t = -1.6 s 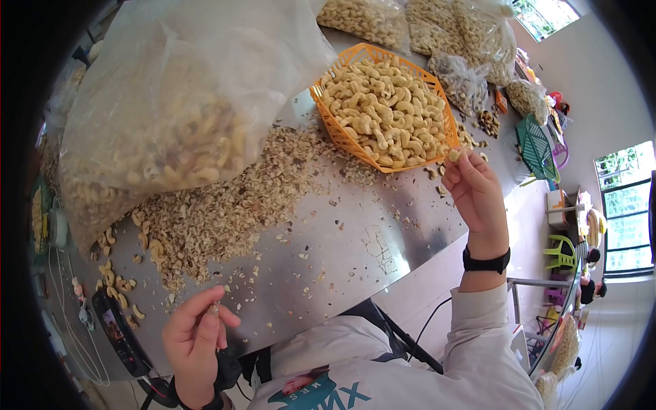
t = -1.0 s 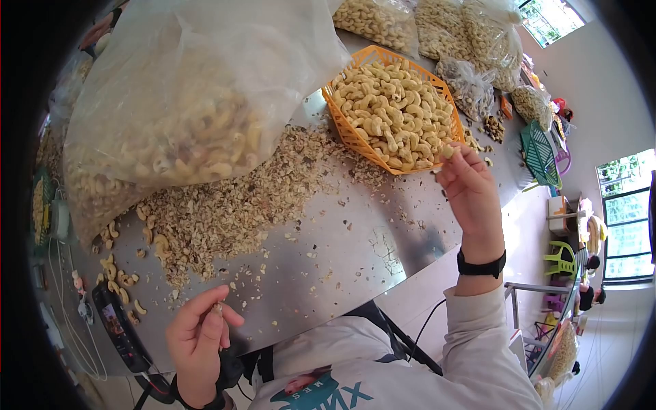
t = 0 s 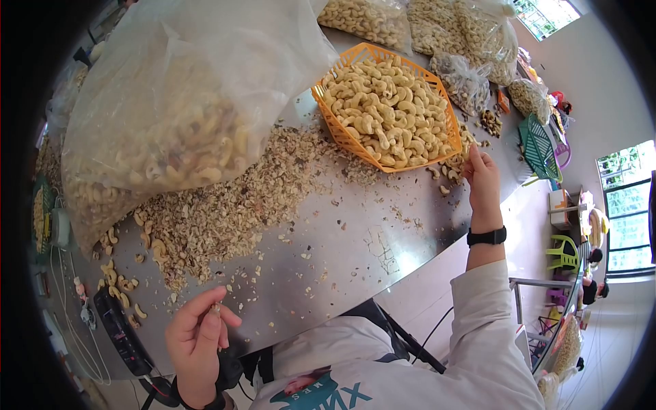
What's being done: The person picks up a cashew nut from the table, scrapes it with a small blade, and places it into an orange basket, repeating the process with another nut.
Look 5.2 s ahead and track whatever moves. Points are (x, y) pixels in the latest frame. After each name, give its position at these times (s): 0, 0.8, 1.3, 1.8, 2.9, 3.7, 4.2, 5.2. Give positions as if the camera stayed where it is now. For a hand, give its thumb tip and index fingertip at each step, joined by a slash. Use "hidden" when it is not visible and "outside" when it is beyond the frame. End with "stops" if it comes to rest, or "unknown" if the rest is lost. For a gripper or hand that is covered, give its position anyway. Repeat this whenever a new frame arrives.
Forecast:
small blade with wooden handle: (216, 309) (216, 309) hidden hidden hidden (191, 316) (215, 332) (231, 345)
whole cashew nut: hidden hidden hidden hidden (155, 253) (216, 318) (231, 308) (245, 336)
right hand: (475, 144)/(469, 158) (475, 145)/(465, 151) (474, 146)/(465, 153) (474, 148)/(471, 151) (277, 287)/(275, 276) (229, 345)/(214, 305) (241, 342)/(225, 297) (250, 360)/(227, 318)

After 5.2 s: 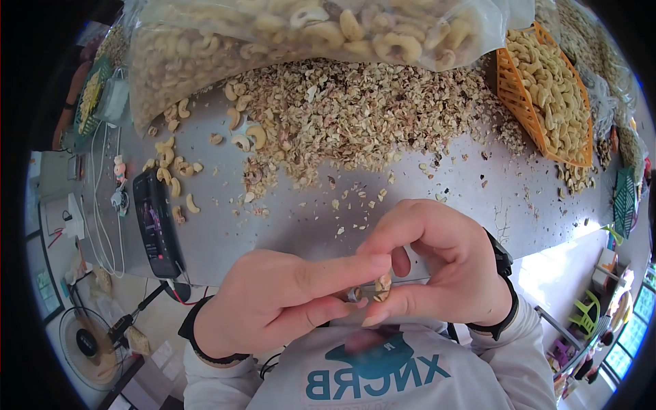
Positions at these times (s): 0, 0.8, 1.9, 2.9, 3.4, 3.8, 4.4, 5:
small blade with wooden handle: (354, 294) hidden hidden (337, 263) (341, 253) (313, 248) (319, 246) (353, 270)
whole cashew nut: (382, 285) (374, 254) (367, 254) (370, 260) (365, 254) (360, 256) (359, 253) (380, 249)
left hand: (345, 311)/(383, 260) (352, 282)/(382, 246) (332, 266)/(354, 227) (339, 278)/(353, 214) (328, 267)/(349, 219) (336, 257)/(337, 234) (333, 267)/(347, 228) (348, 283)/(366, 223)
right hand: (370, 320)/(366, 253) (358, 291)/(372, 242) (357, 290)/(362, 241) (383, 242)/(362, 228) (371, 275)/(361, 228) (352, 278)/(362, 246) (370, 274)/(369, 244) (377, 283)/(390, 241)

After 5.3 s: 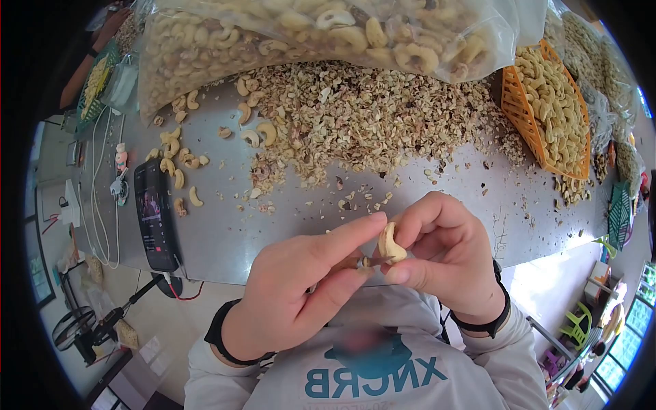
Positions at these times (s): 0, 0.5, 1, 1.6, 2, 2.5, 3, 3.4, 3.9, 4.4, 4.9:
small blade with wooden handle: (363, 263) (370, 270) (367, 264) (374, 264) (365, 258) (369, 256) (373, 254) (373, 251) (373, 248) hidden hidden
whole cashew nut: (391, 245) (394, 247) (391, 247) (397, 246) (393, 248) (393, 237) (395, 236) (397, 236) (395, 227) (392, 229) (441, 259)
left hand: (355, 277)/(374, 220) (365, 282)/(384, 221) (362, 277)/(383, 221) (363, 272)/(387, 225) (360, 271)/(382, 224) (360, 262)/(380, 224) (365, 266)/(381, 222) (362, 262)/(384, 226) (366, 259)/(382, 214) (317, 241)/(321, 201) (413, 280)/(401, 220)
right hand: (392, 282)/(402, 241) (394, 287)/(401, 253) (389, 282)/(399, 257) (392, 272)/(400, 228) (393, 274)/(399, 231) (393, 265)/(402, 224) (400, 261)/(405, 224) (402, 259)/(404, 227) (410, 247)/(406, 216) (404, 245)/(398, 225) (445, 266)/(443, 257)

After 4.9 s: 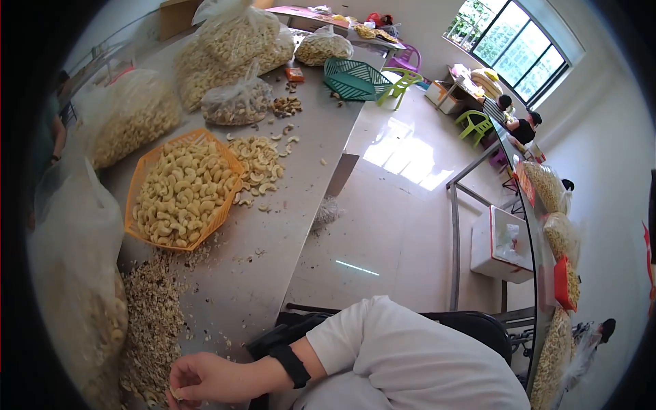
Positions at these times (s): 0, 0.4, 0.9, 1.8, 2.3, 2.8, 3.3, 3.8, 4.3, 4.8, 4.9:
whole cashew nut: (176, 394) (185, 400) outside outside outside outside outside outside hidden hidden hidden
left hand: (181, 407)/(168, 392) outside/(175, 401) outside outside outside outside outside outside outside outside outside
right hand: (180, 394)/(182, 389) (191, 399)/(189, 394) outside outside outside outside outside outside outside outside outside

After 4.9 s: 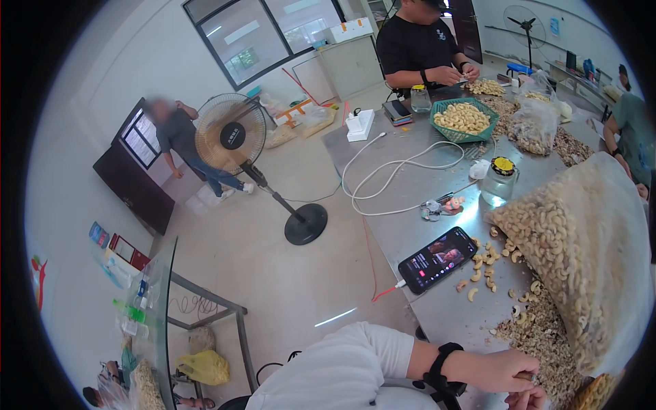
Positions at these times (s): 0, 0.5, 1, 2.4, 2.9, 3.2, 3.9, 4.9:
small blade with wooden handle: (524, 376) (529, 374) (532, 376) (530, 363) (504, 365) (509, 355) (512, 354) hidden
left hand: (525, 384)/(524, 378) (530, 387)/(529, 380) (531, 387)/(533, 381) (529, 371)/(528, 371) (504, 373)/(503, 373) (509, 363)/(507, 365) (513, 363)/(510, 365) (492, 257)/(488, 248)
right hand: (532, 393)/(525, 390) (535, 392)/(533, 385) (535, 390)/(530, 387) outside outside/(504, 408) (498, 409)/(497, 405) (495, 406)/(498, 400) (489, 409)/(493, 403)

